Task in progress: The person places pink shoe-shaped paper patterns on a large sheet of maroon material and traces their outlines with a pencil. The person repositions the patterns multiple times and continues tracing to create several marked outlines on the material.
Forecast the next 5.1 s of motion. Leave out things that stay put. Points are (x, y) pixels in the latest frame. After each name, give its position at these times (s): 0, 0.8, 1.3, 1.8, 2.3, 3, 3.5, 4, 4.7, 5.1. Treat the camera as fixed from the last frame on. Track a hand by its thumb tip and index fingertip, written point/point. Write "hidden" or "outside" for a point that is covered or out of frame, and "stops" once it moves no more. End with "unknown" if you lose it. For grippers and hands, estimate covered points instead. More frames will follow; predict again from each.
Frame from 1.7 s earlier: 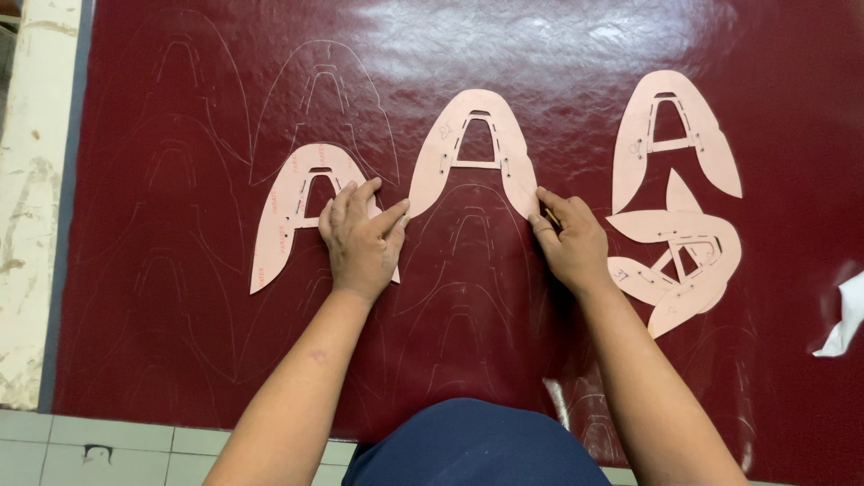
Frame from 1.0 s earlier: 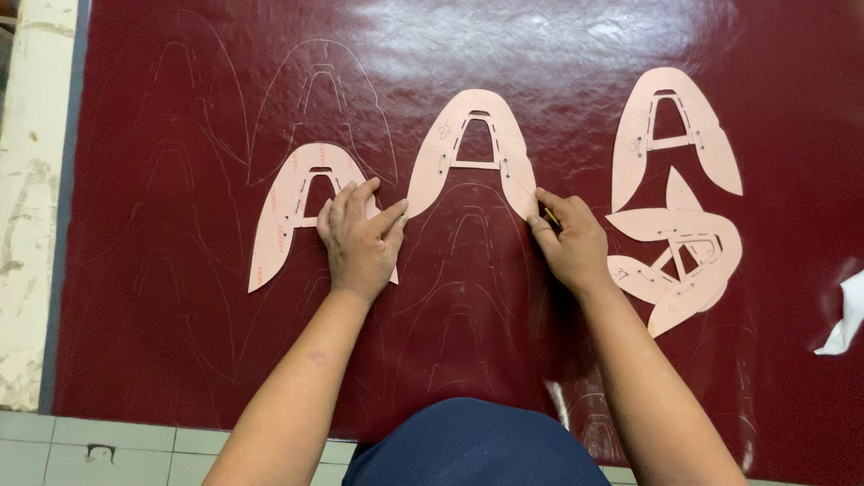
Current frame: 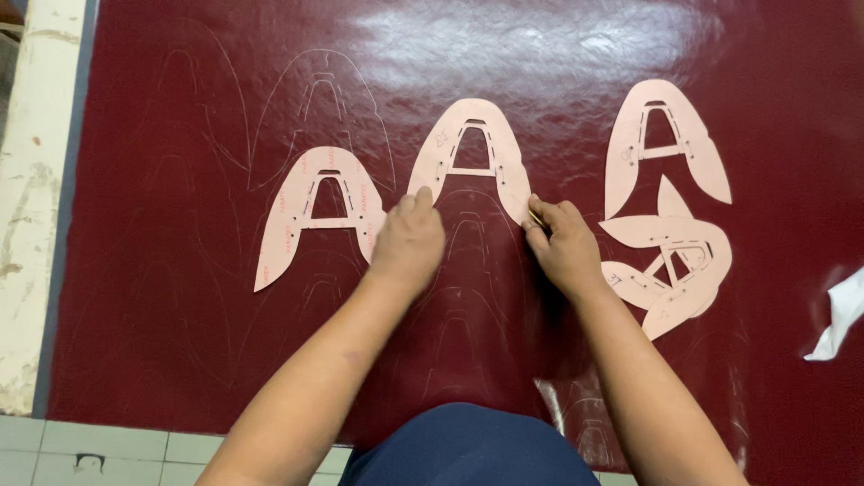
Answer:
pencil: (537, 219) (528, 156) (405, 207) (425, 131) (513, 100) (551, 232) (530, 219) (526, 212) (510, 171) (509, 173)
left hand: (431, 221)/(428, 216) (514, 248)/(520, 193) (508, 243)/(516, 204) (512, 246)/(516, 195) (513, 244)/(520, 185) (513, 244)/(519, 187) (512, 244)/(518, 186) (510, 246)/(482, 176) stops
right hand: (525, 223)/(533, 200) (524, 165)/(524, 160) (399, 207)/(405, 208) (424, 134)/(424, 128) (505, 101)/(512, 97) (550, 233)/(552, 229) (528, 219)/(529, 212) (526, 211)/(527, 207) (509, 170)/(512, 164) (509, 171)/(511, 167)

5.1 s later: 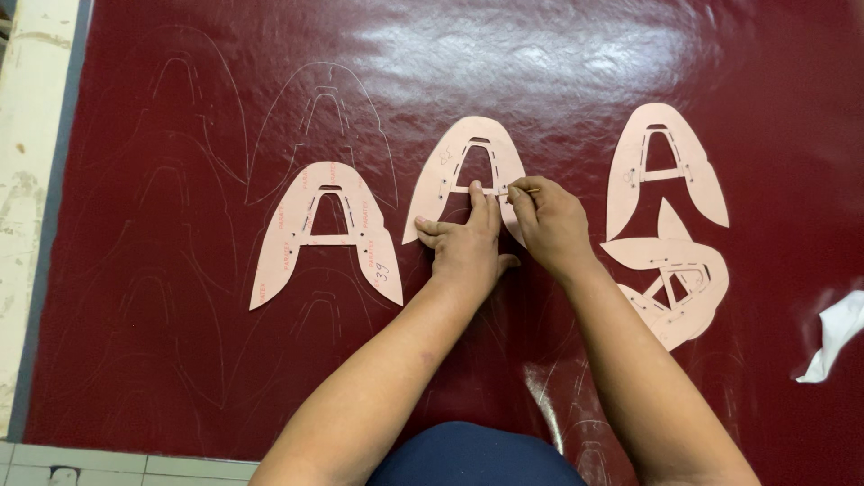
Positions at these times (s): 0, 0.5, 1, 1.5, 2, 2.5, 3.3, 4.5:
pencil: (513, 193) (515, 188) (506, 145) (475, 149) (468, 187) (464, 184) (525, 204) (453, 215)
left hand: (511, 267)/(489, 192) (511, 268)/(488, 194) (515, 266)/(487, 190) (516, 267)/(491, 195) (513, 265)/(490, 206) (513, 266)/(480, 222) (450, 219)/(460, 177) (420, 214)/(431, 185)
right hand: (514, 192)/(515, 187) (514, 185)/(516, 182) (499, 147)/(506, 144) (470, 153)/(474, 146) (469, 185)/(469, 179) (463, 187)/(463, 181) (516, 212)/(516, 184) (456, 223)/(455, 213)

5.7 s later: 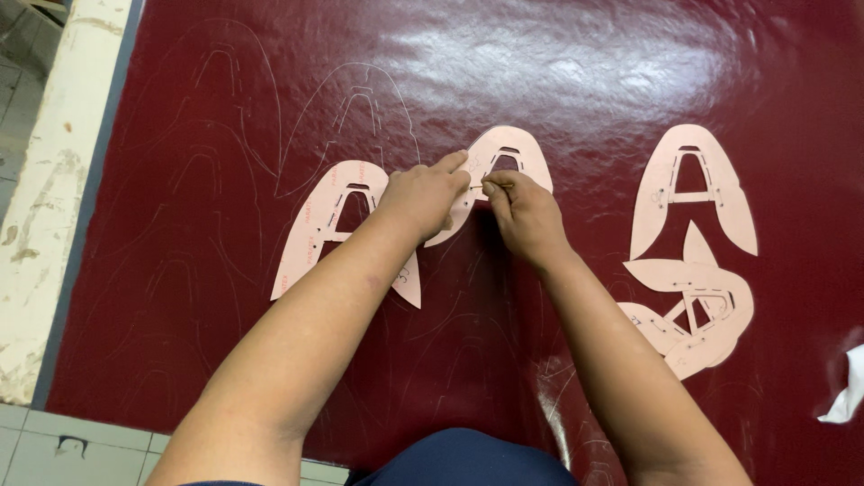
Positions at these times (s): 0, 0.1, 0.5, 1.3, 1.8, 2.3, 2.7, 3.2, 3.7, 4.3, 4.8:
pencil: (482, 186) (481, 187) (478, 202) (497, 162) (509, 149) (522, 136) (532, 140) (541, 155) (546, 168) (553, 190) (547, 211)
left hand: (446, 224)/(458, 191) (445, 224)/(457, 190) (444, 210)/(462, 187) (464, 197)/(473, 176) (465, 198)/(476, 181) (466, 203)/(486, 179) (465, 204)/(485, 179) (469, 212)/(508, 196) (476, 210)/(509, 200) stops
right hand: (488, 186)/(490, 179) (483, 187)/(486, 180) (478, 205)/(477, 198) (494, 165)/(499, 160) (507, 148)/(509, 148) (516, 133)/(518, 131) (524, 138)/(529, 134) (537, 152)/(539, 152) (541, 163)/(544, 165) (548, 184)/(549, 184) (551, 205)/(551, 204)

